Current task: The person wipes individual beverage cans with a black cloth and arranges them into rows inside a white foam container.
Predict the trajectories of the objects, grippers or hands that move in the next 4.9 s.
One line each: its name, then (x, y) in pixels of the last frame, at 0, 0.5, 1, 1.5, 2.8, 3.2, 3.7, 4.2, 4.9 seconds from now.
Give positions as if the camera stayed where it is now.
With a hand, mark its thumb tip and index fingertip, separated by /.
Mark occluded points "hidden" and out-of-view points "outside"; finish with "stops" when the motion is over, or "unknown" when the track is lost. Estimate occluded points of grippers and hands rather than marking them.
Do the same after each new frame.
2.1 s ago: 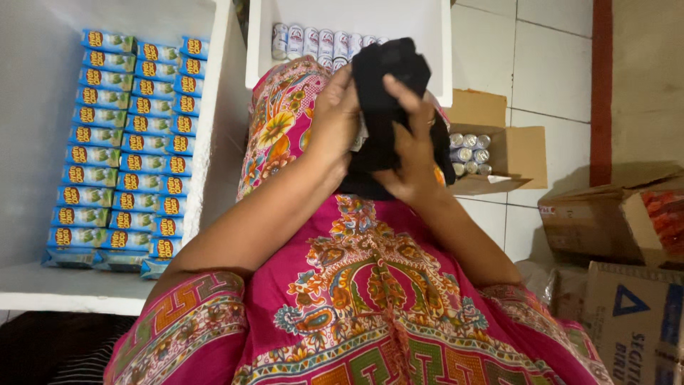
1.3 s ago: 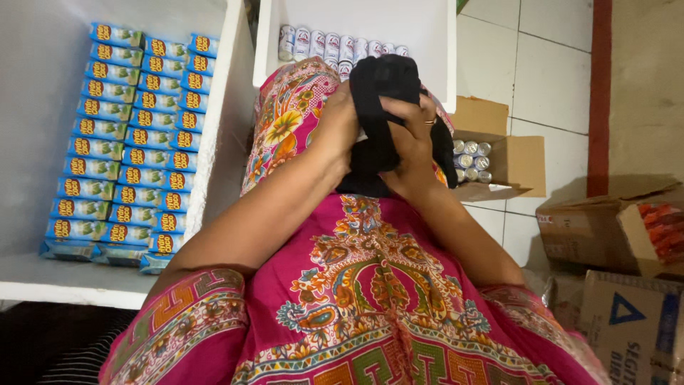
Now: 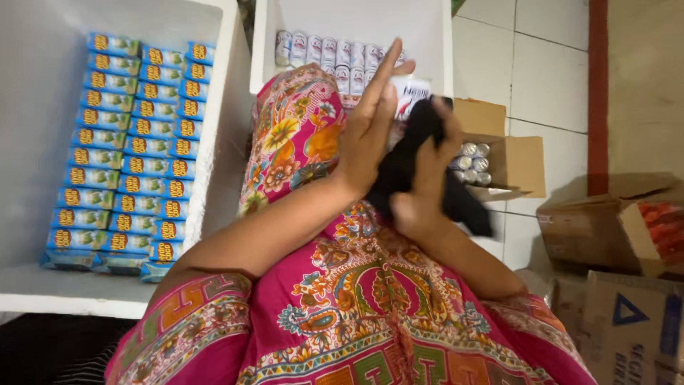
black cloth: (417, 160) (399, 160) (399, 119) (414, 85) (378, 63) (380, 74) (362, 51) (397, 69) (407, 96)
white Bear Brand milk can: (408, 102) (383, 104) (390, 66) outside outside outside outside (352, 5) (315, 76)
left hand: (391, 94)/(394, 47) (376, 80)/(378, 41) (388, 69)/(391, 32) outside outside outside outside outside (323, 72)/(308, 72)
right hand: (425, 148)/(437, 107) (418, 112)/(417, 100) (415, 85)/(416, 79) (374, 41)/(376, 34) outside outside (366, 10)/(372, 19) (342, 63)/(347, 65) (360, 123)/(355, 125)

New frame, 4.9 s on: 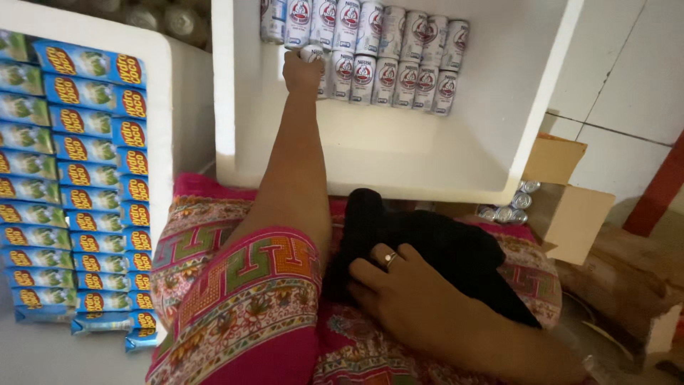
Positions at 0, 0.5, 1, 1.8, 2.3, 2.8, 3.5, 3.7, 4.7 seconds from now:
black cloth: (438, 251) (441, 241) (436, 254) (426, 268) (420, 261) (437, 273) outside outside outside
white Bear Brand milk can: hidden hidden hidden hidden hidden (538, 227) outside outside outside
left hand: (327, 62)/(305, 55) (327, 64)/(296, 55) (453, 34)/(436, 10) (405, 267)/(416, 202) (407, 250)/(401, 191) (451, 213)/(438, 170) outside outside outside/(517, 356)
right hand: (361, 301)/(354, 291) (358, 283)/(354, 274) (344, 282)/(345, 285) (478, 186)/(497, 172) (493, 184)/(496, 185) (524, 246)/(554, 236) outside outside outside

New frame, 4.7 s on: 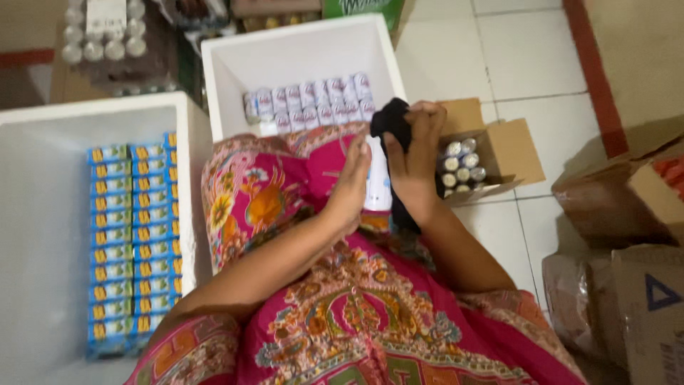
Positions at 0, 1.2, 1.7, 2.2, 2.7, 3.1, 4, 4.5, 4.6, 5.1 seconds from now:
black cloth: (400, 155) (374, 189) (378, 191) (375, 203) (383, 166) (390, 164) (387, 191) (379, 194) (372, 167) (368, 155)
white Bear Brand milk can: (376, 173) (346, 190) (351, 199) (335, 174) (359, 192) (362, 186) (339, 162) (336, 163) (344, 181) (347, 181)
left hand: (365, 155)/(371, 132) (372, 212)/(350, 149) (370, 227)/(362, 174) (335, 174)/(336, 154) (352, 176)/(358, 167) (354, 165)/(365, 160) (331, 149)/(343, 143) (327, 143)/(340, 135) (337, 153)/(349, 145) (337, 155)/(353, 156)
right hand: (383, 148)/(397, 140) (360, 181)/(369, 165) (364, 183)/(369, 169) (349, 219)/(357, 203) (368, 181)/(380, 167) (377, 166)/(386, 155) (344, 212)/(346, 196) (342, 216)/(347, 201) (359, 185)/(367, 167) (354, 163)/(364, 146)

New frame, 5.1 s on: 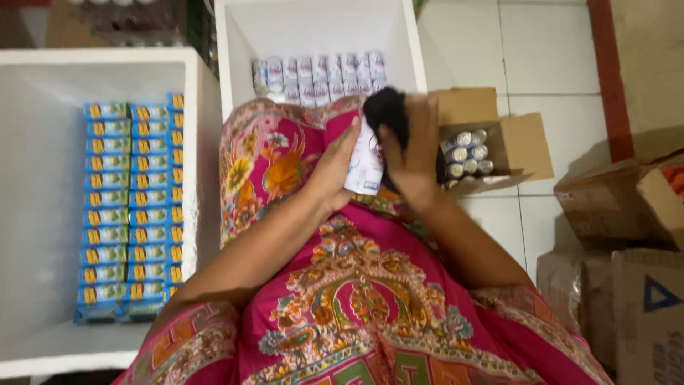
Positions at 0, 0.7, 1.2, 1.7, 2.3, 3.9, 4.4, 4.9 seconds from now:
black cloth: (393, 128) (387, 139) (393, 132) (387, 141) (387, 159) (399, 155) (378, 145) (379, 140)
white Bear Brand milk can: (367, 155) (360, 156) (366, 158) (359, 152) (338, 125) (342, 135) (340, 127) (320, 84)
left hand: (359, 126)/(374, 130) (359, 124)/(364, 115) (362, 133)/(370, 119) (355, 124)/(369, 127) (330, 116)/(344, 120) (357, 139)/(339, 120) (358, 131)/(337, 104) (302, 80)/(314, 56)
right hand: (378, 136)/(390, 119) (370, 155)/(378, 138) (380, 138)/(400, 111) (375, 147)/(398, 119) (363, 176)/(360, 172) unknown

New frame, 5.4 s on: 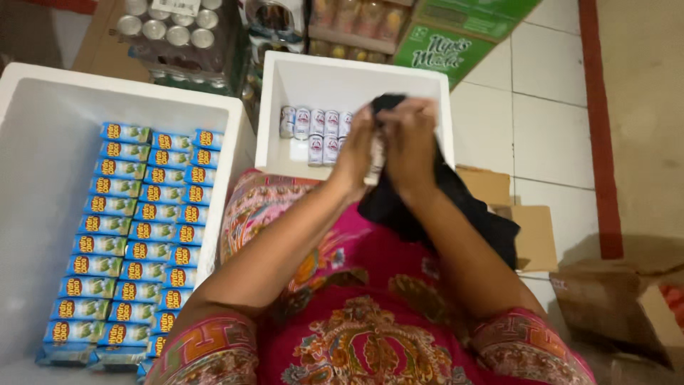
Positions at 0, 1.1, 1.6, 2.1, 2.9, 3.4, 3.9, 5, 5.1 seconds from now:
black cloth: (438, 198) (417, 162) (411, 172) (407, 167) (399, 157) (402, 161) (404, 155) (413, 156) (415, 156)
white Bear Brand milk can: (376, 148) (361, 104) (375, 119) (376, 119) (375, 117) (375, 120) hidden (350, 95) (357, 99)
left hand: (364, 109)/(376, 94) (351, 93)/(362, 100) (387, 121)/(383, 90) (382, 109)/(381, 80) (382, 111)/(377, 78) (374, 100)/(376, 77) (358, 97)/(368, 88) (336, 98)/(364, 114) (340, 103)/(368, 117)
right hand: (386, 134)/(383, 125) (354, 139)/(350, 121) (396, 98)/(392, 108) (405, 91)/(392, 99) (402, 95)/(393, 102) (396, 104)/(390, 94) (376, 109)/(373, 107) (341, 144)/(341, 131) (345, 144)/(350, 131)

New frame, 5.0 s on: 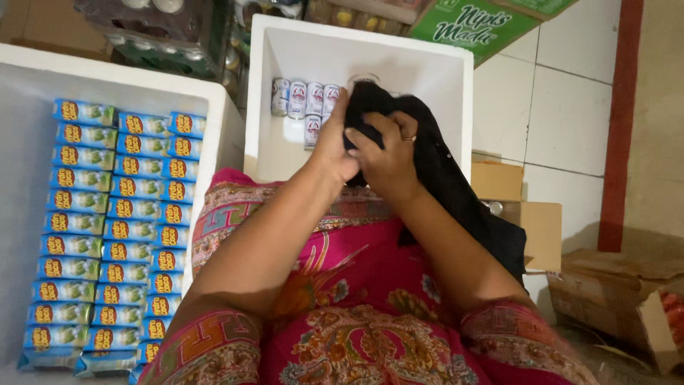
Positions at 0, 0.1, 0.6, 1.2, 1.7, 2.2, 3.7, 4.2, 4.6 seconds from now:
black cloth: (438, 176) (440, 176) (438, 174) (440, 185) (436, 179) (439, 195) (437, 187) (429, 198) (443, 232)
white Bear Brand milk can: (363, 88) (371, 93) (371, 98) (371, 104) (364, 106) (369, 104) (376, 124) (360, 106) (307, 113)
left hand: (346, 92)/(379, 112) (350, 96)/(384, 117) (365, 88)/(383, 93) (390, 101)/(376, 86) (369, 96)/(367, 83) (361, 94)/(367, 83) (374, 101)/(376, 93) (354, 87)/(345, 97) (322, 108)/(296, 116)
right hand: (351, 155)/(351, 137) (356, 155)/(361, 137) (369, 145)/(363, 116) (381, 124)/(394, 113) (377, 134)/(390, 114) (369, 140)/(372, 140) (390, 126)/(395, 106) (354, 162)/(369, 132) (351, 222)/(336, 210)

